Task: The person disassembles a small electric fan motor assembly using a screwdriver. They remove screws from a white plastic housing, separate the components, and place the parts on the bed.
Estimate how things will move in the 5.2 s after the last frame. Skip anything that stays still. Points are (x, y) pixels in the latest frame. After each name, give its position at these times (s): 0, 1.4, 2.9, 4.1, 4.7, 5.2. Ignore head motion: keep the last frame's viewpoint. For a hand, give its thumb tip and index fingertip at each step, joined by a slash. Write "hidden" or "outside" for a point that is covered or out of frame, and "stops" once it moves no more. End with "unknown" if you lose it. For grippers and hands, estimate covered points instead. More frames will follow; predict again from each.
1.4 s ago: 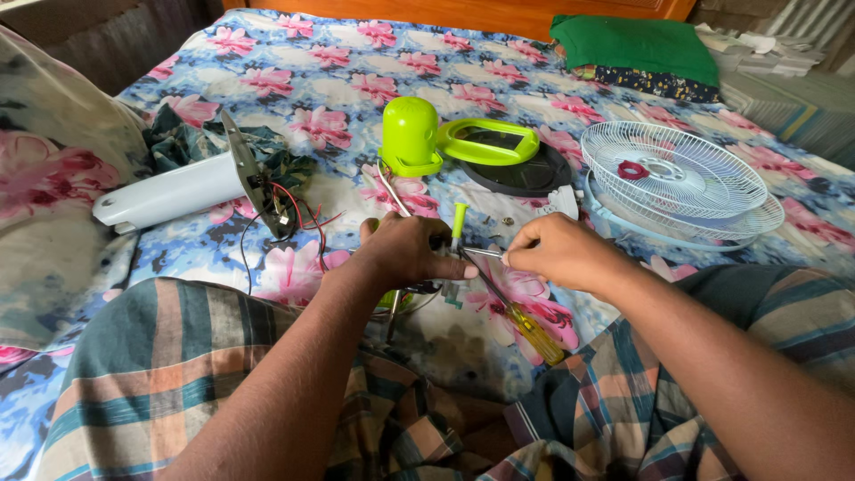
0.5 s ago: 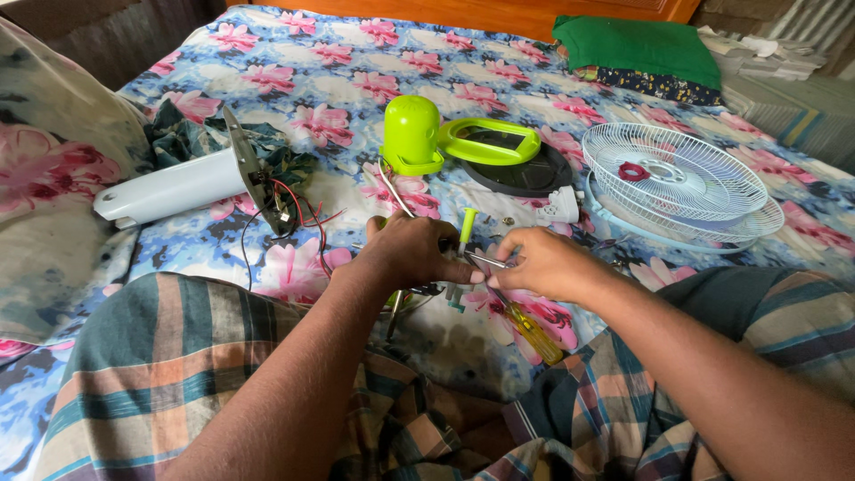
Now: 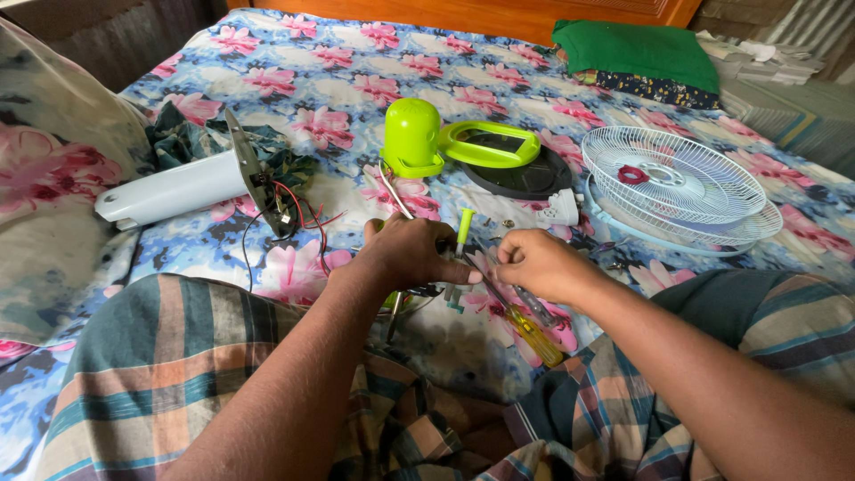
slim clear-handled tester screwdriver: (521, 291) (577, 264) (509, 228) (476, 201) (539, 199) (537, 191)
black fan motor with lime-green mount: (422, 265) (413, 271) (426, 231) stops
white plastic gearbox housing: (457, 265) (452, 257) (446, 232) (462, 230) (503, 199) (505, 176)
lime-green oscillation knob: (465, 226) (457, 218) (408, 203) (436, 201) (528, 151) (529, 143)
left hand: (479, 288)/(448, 256) (474, 277)/(440, 241) (453, 241)/(425, 194) (436, 264)/(431, 211) (422, 260)/(413, 203) (427, 235)/(404, 200)
right hand: (492, 273)/(502, 270) (544, 247)/(540, 239) (512, 243)/(497, 221) (442, 247)/(477, 210) (522, 179)/(520, 198) (538, 153)/(500, 192)

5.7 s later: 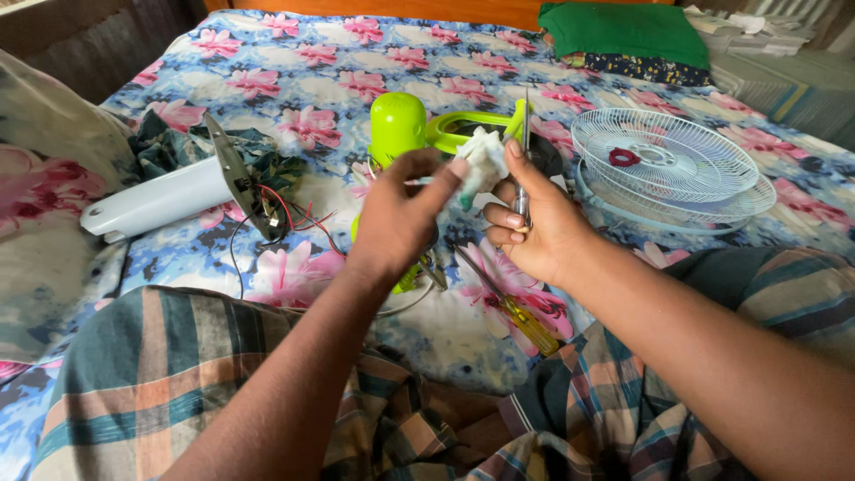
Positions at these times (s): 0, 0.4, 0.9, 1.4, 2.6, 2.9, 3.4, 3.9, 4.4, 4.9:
slim clear-handled tester screwdriver: (524, 174) (510, 156) (515, 168) (522, 160) (480, 216) (471, 224) (470, 234) (469, 217) (474, 239) (467, 215)
white plastic gearbox housing: (481, 159) (450, 168) (430, 175) (384, 145) (364, 147) (361, 147) (360, 147) (367, 139) stops
lime-green oscillation knob: (516, 120) (495, 130) (486, 157) (452, 135) (412, 179) (411, 187) (410, 186) (418, 181) stops
left hand: (456, 175)/(442, 170) (471, 181)/(439, 167) (457, 189)/(425, 164) (390, 156)/(380, 143) (353, 147)/(380, 146) (358, 147)/(389, 149) (360, 146)/(390, 149) (383, 164)/(386, 146) (380, 159)/(384, 139) (383, 158)/(379, 146)
right hand: (516, 144)/(505, 172) (484, 170)/(485, 178) (516, 144)/(510, 166) (528, 149)/(507, 161) (483, 207)/(462, 224) (473, 219)/(453, 232) (461, 224)/(448, 247) (462, 226)/(467, 242) (465, 221)/(459, 249) (462, 223)/(467, 230)

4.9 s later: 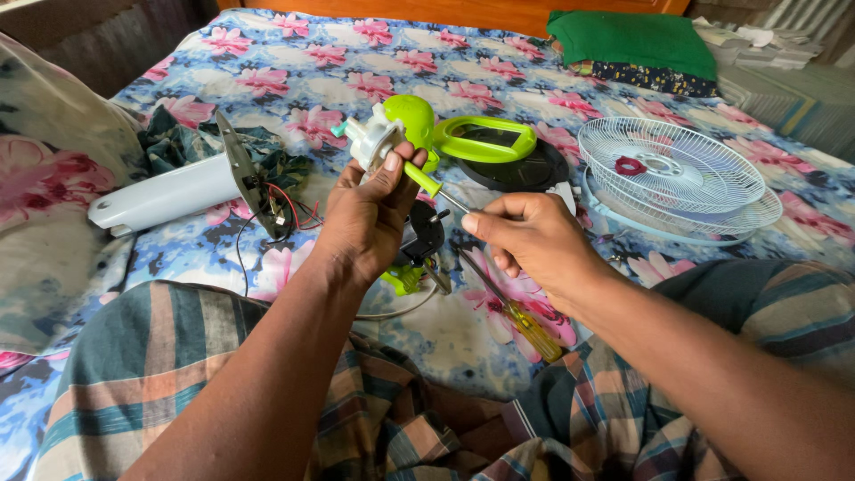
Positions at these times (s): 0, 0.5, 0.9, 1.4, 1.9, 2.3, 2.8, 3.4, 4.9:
slim clear-handled tester screwdriver: (476, 216) (471, 223) (479, 241) (500, 230) (518, 227) (502, 221) (511, 208) (524, 188) (512, 188)
white plastic gearbox housing: (373, 138) (376, 143) (382, 145) (391, 158) (396, 160) (379, 158) (417, 175) (415, 181) (453, 161)
lime-green oscillation knob: (422, 179) (426, 184) (432, 187) (445, 197) (457, 245) (457, 245) hidden hidden hidden
left hand: (394, 158)/(390, 146) (396, 162)/(393, 148) (405, 163)/(397, 150) (414, 173)/(391, 170) (420, 176)/(413, 163) (399, 156)/(404, 164) (389, 160)/(424, 170) (386, 173)/(433, 183) (420, 157)/(455, 158)
right hand: (471, 224)/(476, 231) (469, 234)/(475, 230) (463, 237)/(470, 237) (476, 208)/(473, 220) (492, 214)/(492, 214) (483, 236)/(479, 228) (458, 255)/(459, 248) (499, 182)/(496, 184) (479, 196)/(478, 206)

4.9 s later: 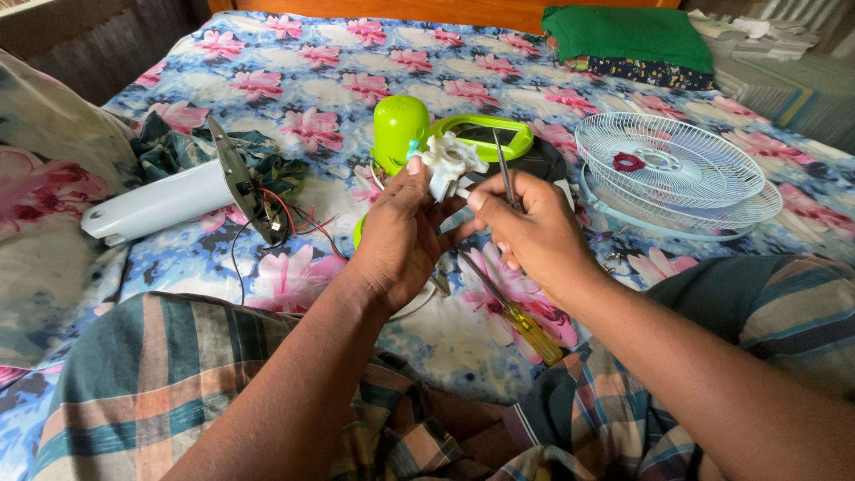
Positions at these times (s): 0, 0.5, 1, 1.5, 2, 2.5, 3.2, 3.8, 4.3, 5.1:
slim clear-handled tester screwdriver: (509, 190) (504, 200) (507, 202) (511, 199) (509, 200) (512, 201) (506, 223) (460, 212) (462, 212) (473, 226)
white plastic gearbox housing: (448, 163) (446, 163) (444, 158) (443, 157) (443, 159) (440, 159) (411, 188) (401, 192) (404, 193) (392, 195)
left hand: (414, 160)/(450, 160) (418, 170)/(435, 153) (418, 174)/(436, 150) (415, 168)/(431, 143) (413, 167)/(427, 136) (412, 168)/(420, 137) (383, 185)/(394, 178) (364, 163)/(391, 174) (368, 164)/(391, 175) (411, 173)/(390, 184)
right hand: (475, 199)/(475, 209) (467, 201)/(475, 200) (472, 198)/(474, 210) (476, 193)/(481, 212) (473, 199)/(476, 211) (470, 202)/(475, 204) (484, 217)/(488, 213) (474, 224)/(450, 207) (464, 228)/(446, 203) (473, 239)/(463, 218)

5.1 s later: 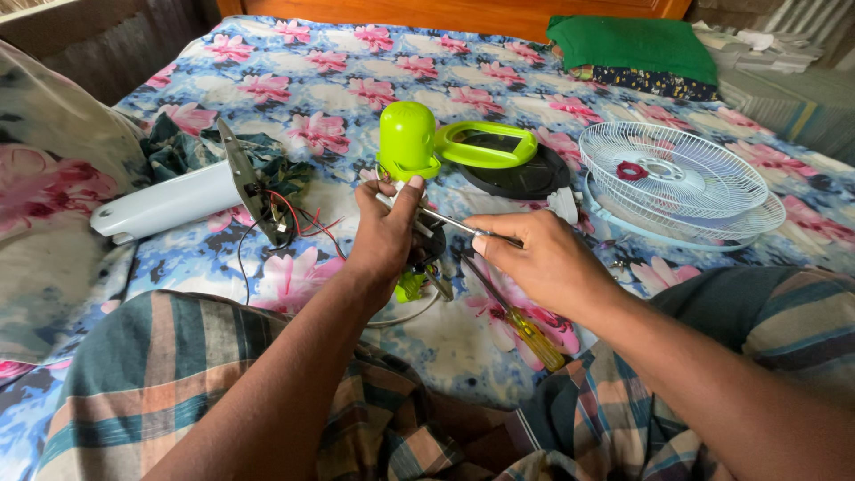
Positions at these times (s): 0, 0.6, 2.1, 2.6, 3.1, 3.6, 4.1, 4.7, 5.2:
slim clear-handled tester screwdriver: (477, 232) (481, 249) (472, 239) (484, 244) (481, 229) (487, 226) (491, 227) (534, 234) (536, 235)
white plastic gearbox housing: (398, 200) (415, 209) (414, 210) (407, 200) (414, 197) (426, 197) (448, 206) (470, 215) (469, 211)
left hand: (418, 180)/(396, 190) (419, 181)/(417, 200) (414, 179)/(399, 201) (420, 181)/(400, 201) (436, 193)/(403, 196) (432, 198)/(413, 199) (451, 206)/(428, 201) (466, 207)/(447, 212) (471, 213)/(443, 208)
right hand: (477, 245)/(468, 225) (478, 242)/(448, 251) (473, 250)/(480, 254) (483, 228)/(476, 252) (485, 228)/(478, 242) (491, 235)/(492, 236) (488, 235)/(502, 234) (494, 208)/(498, 223) (500, 212)/(518, 222)

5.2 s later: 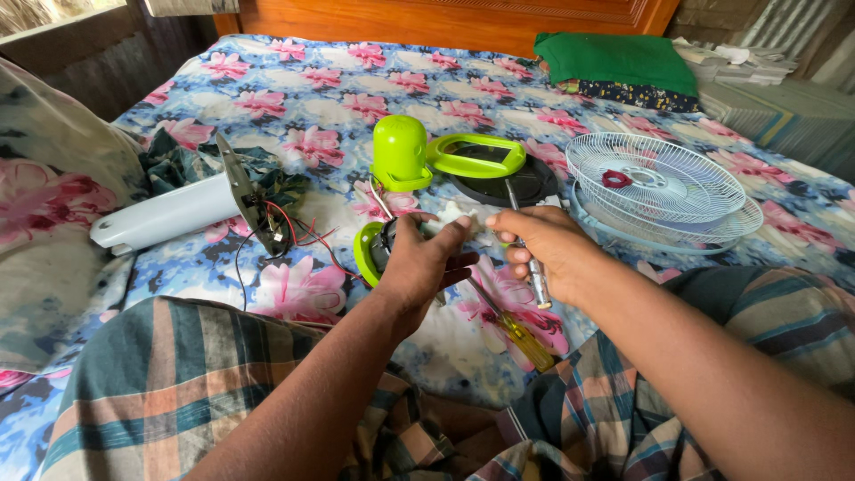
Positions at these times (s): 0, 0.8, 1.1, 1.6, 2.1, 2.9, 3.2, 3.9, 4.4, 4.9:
slim clear-handled tester screwdriver: (526, 243) (446, 262) (435, 217) (497, 246) (508, 279) (461, 260) (463, 260) (467, 279) (460, 272) (472, 252)
black fan motor with lime-green mount: (382, 249) (394, 250) (380, 213) (366, 198) stops
white plastic gearbox housing: (461, 220) (320, 234) (310, 196) (303, 175) (376, 251) (416, 237) (415, 237) (414, 240) (410, 239) (413, 219)
left hand: (463, 222)/(436, 218) (324, 222)/(313, 245) (313, 188)/(301, 205) (316, 169)/(292, 186) (371, 231)/(394, 242) (396, 228)/(430, 231) (395, 230)/(428, 229) (388, 223)/(418, 225) (397, 227)/(404, 226) (405, 212)/(406, 207)
right hand: (491, 222)/(508, 231) (433, 233)/(436, 238) (422, 189)/(423, 197) (460, 230)/(464, 234) (469, 268)/(474, 273) (478, 267)/(458, 260) (479, 265)/(459, 260) (469, 272)/(450, 284) (459, 284)/(455, 279) (479, 258)/(475, 260)

